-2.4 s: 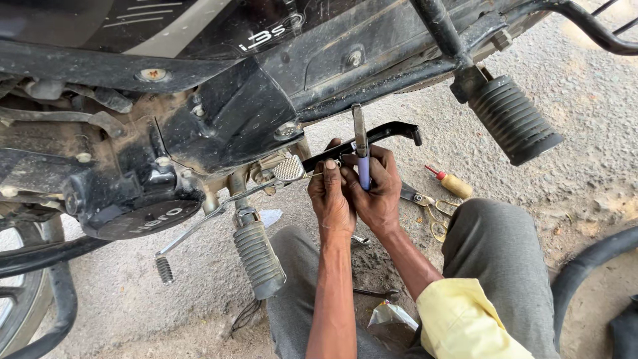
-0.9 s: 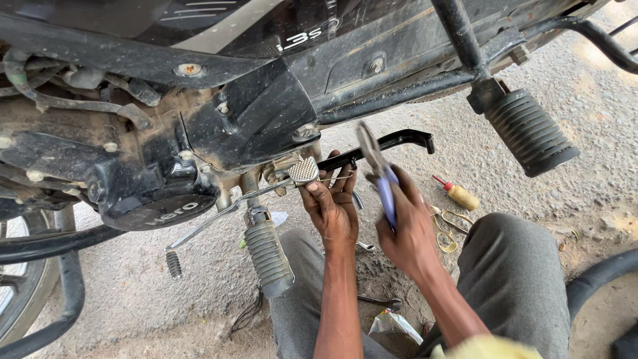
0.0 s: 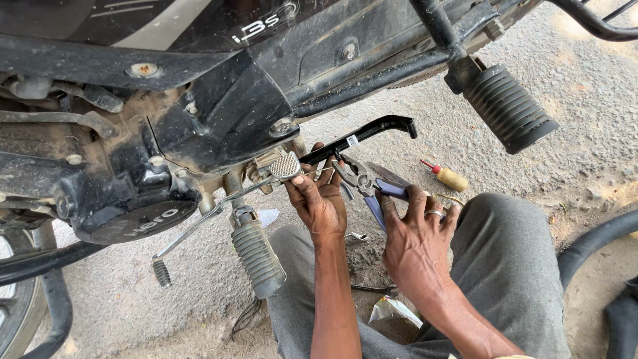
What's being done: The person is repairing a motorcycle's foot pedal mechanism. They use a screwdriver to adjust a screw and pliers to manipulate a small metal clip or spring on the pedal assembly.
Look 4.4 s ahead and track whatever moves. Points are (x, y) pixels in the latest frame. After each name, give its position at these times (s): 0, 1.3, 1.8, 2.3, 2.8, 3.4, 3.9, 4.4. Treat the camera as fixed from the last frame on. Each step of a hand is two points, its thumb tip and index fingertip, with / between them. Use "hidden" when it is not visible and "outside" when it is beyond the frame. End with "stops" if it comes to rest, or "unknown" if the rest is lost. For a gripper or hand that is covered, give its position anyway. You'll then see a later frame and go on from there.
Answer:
blue-handled pliers: (373, 189) (375, 182) (375, 185) (377, 185) (374, 180) (374, 182) (387, 181) (390, 200)
left hand: (297, 180)/(302, 160) (300, 180)/(310, 173) stops
right hand: (402, 232)/(382, 192) (396, 228)/(388, 191) (402, 239)/(388, 191) (404, 233)/(394, 193) (403, 223)/(393, 183) (396, 219)/(390, 182) (427, 193)/(415, 159) (415, 246)/(410, 213)

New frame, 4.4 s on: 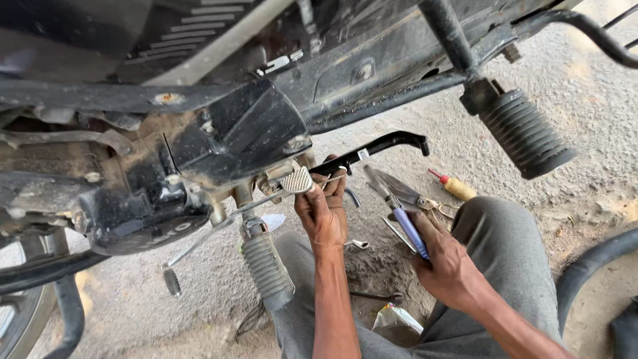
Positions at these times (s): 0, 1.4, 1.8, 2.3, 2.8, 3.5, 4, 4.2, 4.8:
blue-handled pliers: (397, 209) (386, 202) (382, 199) (384, 200) (386, 197) (391, 195) (386, 193) stops
right hand: (421, 256)/(417, 223) (414, 261)/(395, 205) (405, 258)/(391, 204) (407, 258)/(395, 202) (422, 249)/(396, 198) (433, 233)/(410, 194) (418, 245)/(404, 197) (416, 247)/(403, 197) (417, 241)/(394, 192)

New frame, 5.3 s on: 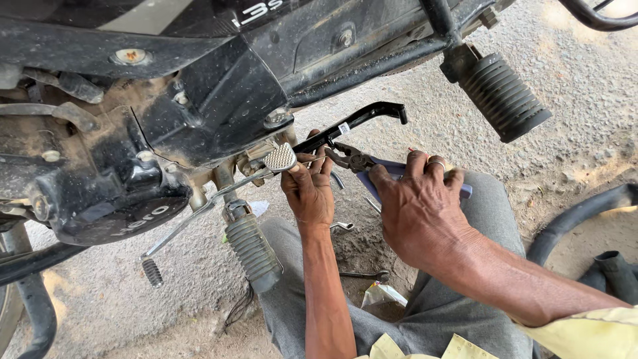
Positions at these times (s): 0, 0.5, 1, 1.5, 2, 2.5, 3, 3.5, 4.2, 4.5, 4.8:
blue-handled pliers: (367, 167) (354, 158) (373, 175) (371, 174) (370, 175) (383, 179) (373, 174) (370, 170) (371, 168) (372, 167) (376, 171)
left hand: (299, 171)/(313, 161) (297, 166)/(310, 162) (298, 169)/(313, 161) (300, 170)/(313, 162) (298, 172)/(314, 166) (300, 166)/(314, 159) (301, 167)/(315, 159) (301, 166)/(317, 161) (300, 170)/(314, 161) (302, 167)/(318, 159) (314, 158)/(325, 154)
right hand: (400, 207)/(377, 168) (392, 217)/(372, 161) (408, 236)/(384, 175) (410, 234)/(388, 175) (402, 225)/(379, 173) (419, 234)/(396, 179) (406, 227)/(390, 179) (403, 213)/(384, 168) (404, 225)/(389, 176) (404, 223)/(390, 177) (409, 223)/(393, 177)

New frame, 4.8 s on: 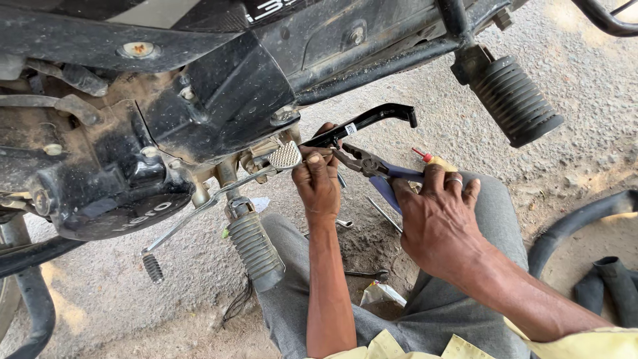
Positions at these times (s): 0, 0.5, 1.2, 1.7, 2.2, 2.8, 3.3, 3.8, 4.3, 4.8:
blue-handled pliers: (380, 171) (375, 169) (372, 172) (380, 181) (378, 178) (397, 154) (403, 146) (411, 154) (409, 156) (395, 166)
left hand: (318, 155)/(329, 152) (318, 151)/(326, 141) (318, 148)/(332, 133) (321, 150)/(334, 135) (323, 151)/(335, 136) (332, 149)/(330, 141) (328, 148)/(326, 130) (328, 159)/(332, 161) (324, 162)/(322, 164) (325, 158)/(326, 160)
right hand: (412, 224)/(397, 177) (409, 209)/(395, 175) (406, 226)/(390, 179) (403, 221)/(400, 189) (389, 205)/(390, 179) (411, 174)/(415, 142) (423, 163)/(410, 140) (429, 166)/(421, 142) (424, 167)/(417, 149) (406, 176)/(389, 150)

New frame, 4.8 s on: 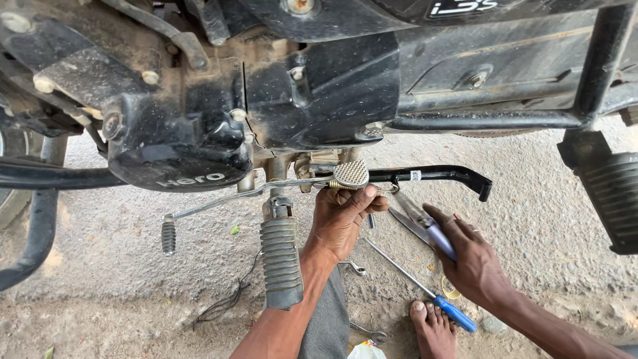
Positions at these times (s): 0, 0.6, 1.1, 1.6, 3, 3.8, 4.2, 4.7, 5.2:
blue-handled pliers: (430, 225) (398, 215) (392, 219) (387, 209) (397, 221) (405, 218) (406, 219) (405, 224) (412, 215)
brass-coloured hooked spring: (346, 186) (340, 186) (334, 188) (340, 190) (338, 196) (342, 197) (344, 199) (345, 199) (347, 194)
left hand: (370, 192)/(371, 194) (368, 190)/(368, 191) (365, 193)/(361, 198) (363, 198)/(359, 187) (388, 220)/(377, 180) (403, 216)/(395, 175) (399, 216)/(392, 173) (399, 217)/(383, 171) (405, 217)/(389, 176)
right hand: (439, 240)/(429, 208) (392, 237)/(404, 211) (385, 236)/(396, 214) (379, 231)/(389, 218) (405, 258)/(402, 232) (417, 255)/(413, 230) (417, 258)/(404, 235) (419, 261)/(407, 234) (422, 252)/(419, 227)

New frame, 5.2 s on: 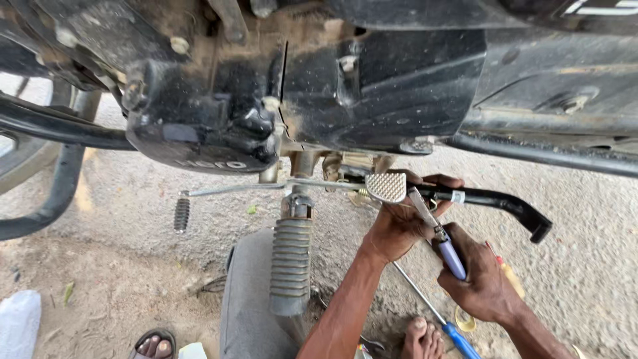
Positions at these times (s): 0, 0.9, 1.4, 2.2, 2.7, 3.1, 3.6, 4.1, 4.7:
blue-handled pliers: (440, 234) (438, 238) (438, 237) (463, 241) (486, 294) (487, 303) (472, 329) stops
brass-coloured hooked spring: (373, 197) (372, 204) (373, 203) (382, 198) (419, 229) (451, 256) (446, 252) (415, 233) (381, 224)
left hand: (433, 237)/(424, 188) (434, 243)/(419, 188) (435, 236)/(421, 187) (421, 214)/(425, 192) (416, 219)/(435, 189) (406, 196)/(429, 179) (411, 195)/(423, 201) (363, 188)/(399, 190) (354, 194)/(394, 192)
right hand: (442, 275)/(444, 247) (443, 279)/(435, 252) (447, 279)/(439, 255) (462, 256)/(462, 229) (464, 316)/(468, 300) (482, 295)/(499, 284) (452, 249)/(448, 237) (418, 233)/(431, 220) (392, 215)/(401, 204)

